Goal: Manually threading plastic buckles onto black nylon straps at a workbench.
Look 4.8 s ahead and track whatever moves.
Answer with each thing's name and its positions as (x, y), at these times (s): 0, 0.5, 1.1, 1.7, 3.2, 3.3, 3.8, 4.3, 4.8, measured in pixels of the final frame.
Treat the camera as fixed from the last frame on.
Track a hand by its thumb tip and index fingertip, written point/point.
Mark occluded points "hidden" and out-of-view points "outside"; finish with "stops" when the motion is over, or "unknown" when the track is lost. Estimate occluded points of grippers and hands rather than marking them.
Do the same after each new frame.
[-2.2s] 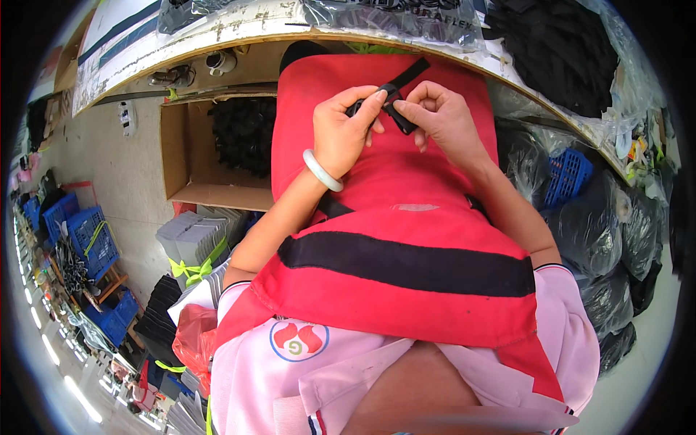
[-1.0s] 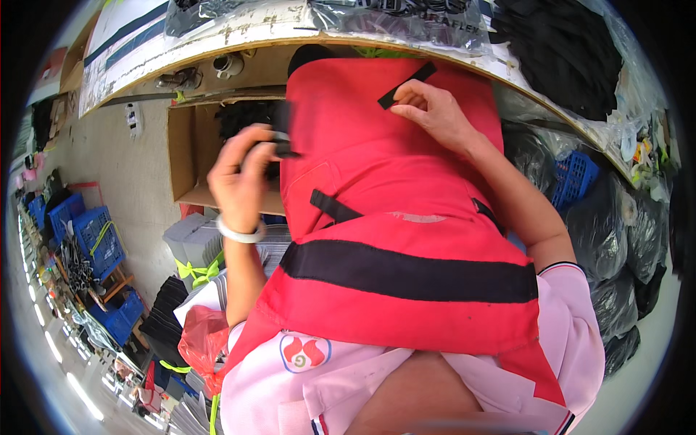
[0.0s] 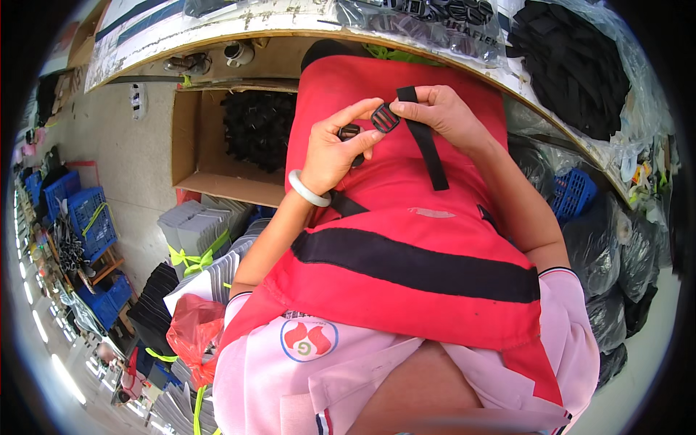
black nylon strap: (424, 139) (407, 135) (411, 145) (412, 141) (385, 126) (383, 128) (372, 130) hidden hidden
black plastic buckle: (384, 119) (371, 83) (387, 100) (386, 107) (392, 142) (391, 143) (379, 152) hidden hidden
left hand: (378, 141)/(380, 102) (368, 94)/(374, 91) (379, 116)/(383, 102) (374, 101)/(386, 105) (377, 146)/(386, 138) (376, 147)/(385, 139) (364, 152)/(371, 145) (345, 158)/(309, 97) (358, 122)/(378, 137)
right hand: (393, 107)/(390, 113) (409, 98)/(399, 102) (392, 104)/(398, 128) (394, 108)/(391, 101) (397, 115)/(400, 110) (393, 116)/(397, 111) (377, 110)/(372, 106) (349, 148)/(340, 143) (395, 121)/(393, 119)

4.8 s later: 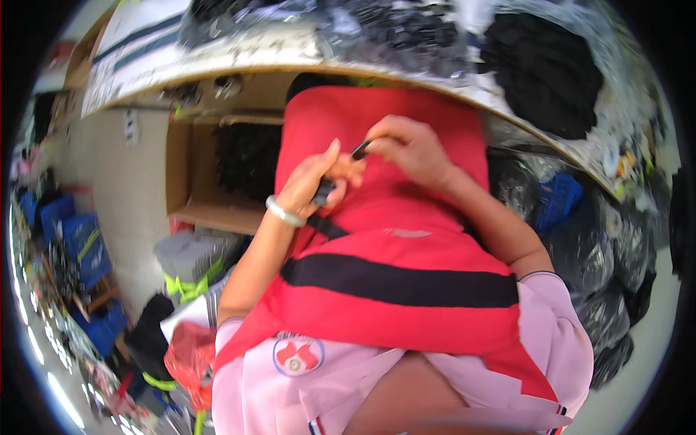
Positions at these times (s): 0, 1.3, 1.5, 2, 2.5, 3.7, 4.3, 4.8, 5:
black nylon strap: hidden (429, 171) (423, 168) (422, 165) (406, 160) (383, 141) (375, 163) (383, 154) (380, 159)
black plastic buckle: (360, 150) (388, 114) (384, 117) (384, 118) (384, 122) (378, 128) (379, 157) (385, 169) (380, 174)
left hand: (338, 150)/(358, 163) (383, 120)/(386, 128) (380, 131)/(384, 125) (378, 132)/(380, 121) (376, 133)/(381, 127) (374, 140)/(377, 126) (368, 160)/(375, 151) (370, 170)/(380, 163) (365, 176)/(375, 169)
right hand: (373, 146)/(371, 145) (410, 128)/(406, 140) (401, 125)/(397, 139) (400, 119)/(396, 135) (396, 118)/(386, 120) (391, 128)/(390, 125) (389, 147)/(383, 157) (394, 132)/(395, 137) (387, 136)/(391, 136)

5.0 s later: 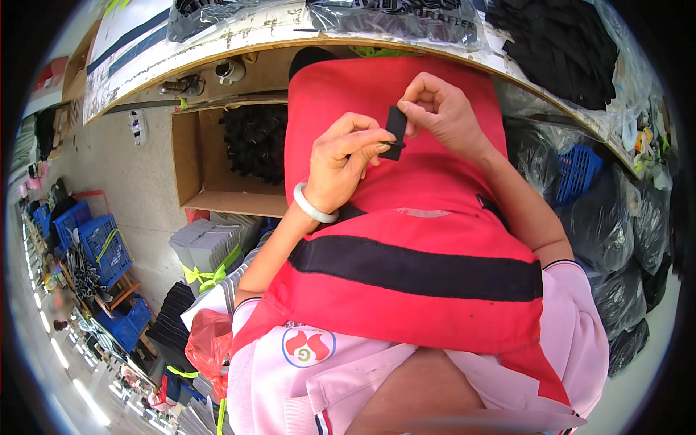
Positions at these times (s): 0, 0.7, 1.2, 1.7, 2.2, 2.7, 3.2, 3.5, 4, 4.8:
black nylon strap: hidden hidden hidden (502, 44) (491, 27) (476, 85) (447, 116) (442, 111) (380, 89) (360, 123)
black plastic buckle: hidden (353, 133) (391, 117) (388, 106) (393, 107) (410, 76) (405, 77) (401, 82) (369, 82) (364, 105)
left hand: (379, 147)/(390, 140) (368, 139)/(355, 96) (395, 122)/(399, 106) (394, 108)/(399, 105) (387, 106)/(395, 115) (404, 82)/(411, 91) (402, 91)/(400, 82) (400, 98)/(396, 95) (350, 77)/(362, 80) (354, 113)/(358, 101)
right hand: (401, 105)/(406, 104) (368, 129)/(366, 132) (399, 114)/(390, 119) (511, 57)/(516, 45) (498, 32)/(498, 25) (463, 46)/(455, 50) (421, 74)/(416, 86) (415, 71)/(406, 75) (381, 73)/(381, 76) (375, 91)/(375, 102)

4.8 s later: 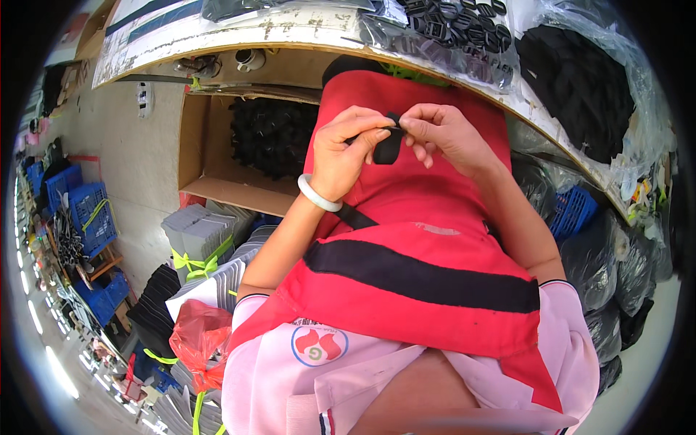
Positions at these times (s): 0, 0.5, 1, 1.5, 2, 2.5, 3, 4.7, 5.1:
black plastic buckle: (394, 128) (393, 146) hidden hidden hidden hidden hidden hidden hidden
black plastic buckle: hidden hidden hidden (423, 121) (409, 127) (418, 146) (421, 149) (416, 114) (418, 118)
black nylon strap: hidden hidden hidden hidden hidden hidden (561, 74) (425, 135) (421, 140)
black nylon strap: hidden hidden hidden hidden (533, 78) (529, 89) (531, 95) stops
left hand: (382, 134)/(389, 124) (376, 153)/(385, 145) (294, 138)/(297, 114) (400, 123)/(410, 109) (409, 133)/(416, 124) (415, 150)/(422, 143) (418, 153)/(423, 146) (411, 117)/(410, 110) (409, 120)/(410, 110)
right hand: (408, 117)/(404, 127) (398, 124)/(402, 119) (356, 158)/(351, 143) (435, 113)/(424, 132) (529, 90)/(534, 81) (530, 89)/(529, 83) (551, 71)/(552, 67) (431, 133)/(438, 146) (423, 139)/(435, 152)

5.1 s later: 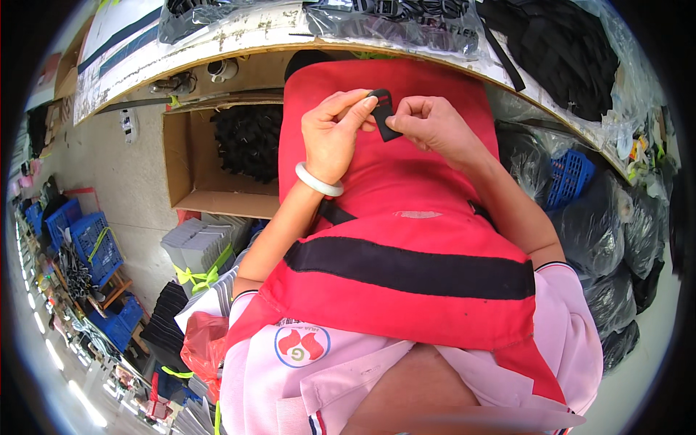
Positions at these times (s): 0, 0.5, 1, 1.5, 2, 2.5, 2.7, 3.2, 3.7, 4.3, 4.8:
black plastic buckle: (381, 100) (387, 124) (364, 153) hidden hidden hidden hidden hidden hidden hidden hidden
black nylon strap: (387, 122) (380, 118) (363, 125) hidden hidden hidden hidden hidden hidden hidden hidden
black plastic buckle: hidden hidden hidden hidden hidden hidden hidden hidden (416, 115) (409, 133) (402, 137)
handful of black plastic buckles: hidden hidden hidden hidden hidden outside outside (387, 2) (368, 149) (368, 156) (373, 160)
left hand: (371, 103)/(372, 93) (373, 129)/(380, 118) (344, 160)/(350, 149) (381, 22)/outside (459, 2)/outside outside outside outside (375, 107)/(392, 122) (379, 125)/(389, 134) (388, 131)/(396, 142)
right hand: (389, 121)/(404, 132) (397, 114)/(391, 118) (374, 111)/(379, 104) (358, 155)/(355, 147) (375, 143)/(370, 134) (374, 145)/(369, 136) (378, 138)/(374, 131) (473, 28)/(452, 21) (419, 103)/(407, 109) (418, 135)/(400, 117) (423, 132)/(418, 122)

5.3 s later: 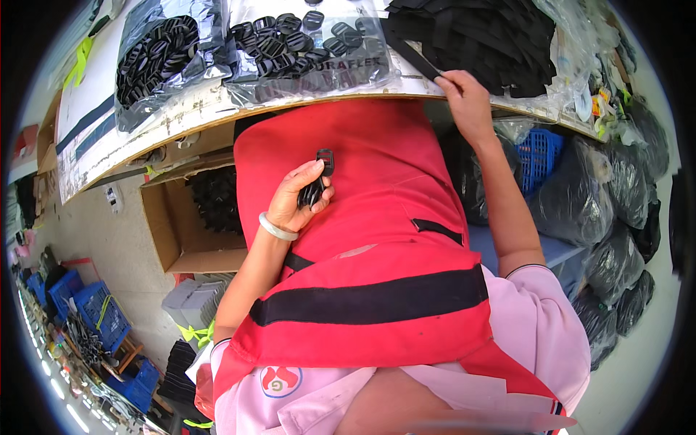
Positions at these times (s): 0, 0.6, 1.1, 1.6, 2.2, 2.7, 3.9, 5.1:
black nylon strap: (416, 61) (365, 168) (360, 174) (380, 159) (297, 146) (265, 145) (287, 152) (280, 188)
black plastic buckle: (324, 162) (324, 139) (328, 138) (332, 124) (279, 146) (257, 151) (275, 164) (276, 177)
handful of black plastic buckles: (310, 194) (311, 176) (304, 166) (293, 173) (283, 180) (272, 186) (278, 189) (250, 207)
left hand: (314, 164)/(320, 171) (324, 148)/(329, 144) (326, 153)/(327, 142) (329, 140)/(328, 135) (266, 158)/(277, 148) (252, 163)/(271, 162) (274, 163)/(280, 155) (271, 189)/(268, 177)
right hand: (441, 81)/(445, 79) (349, 149)/(345, 154) (346, 139)/(341, 149) (343, 118)/(339, 102) (281, 133)/(279, 131) (262, 157)/(248, 138) (276, 151)/(275, 149) (286, 190)/(278, 165)

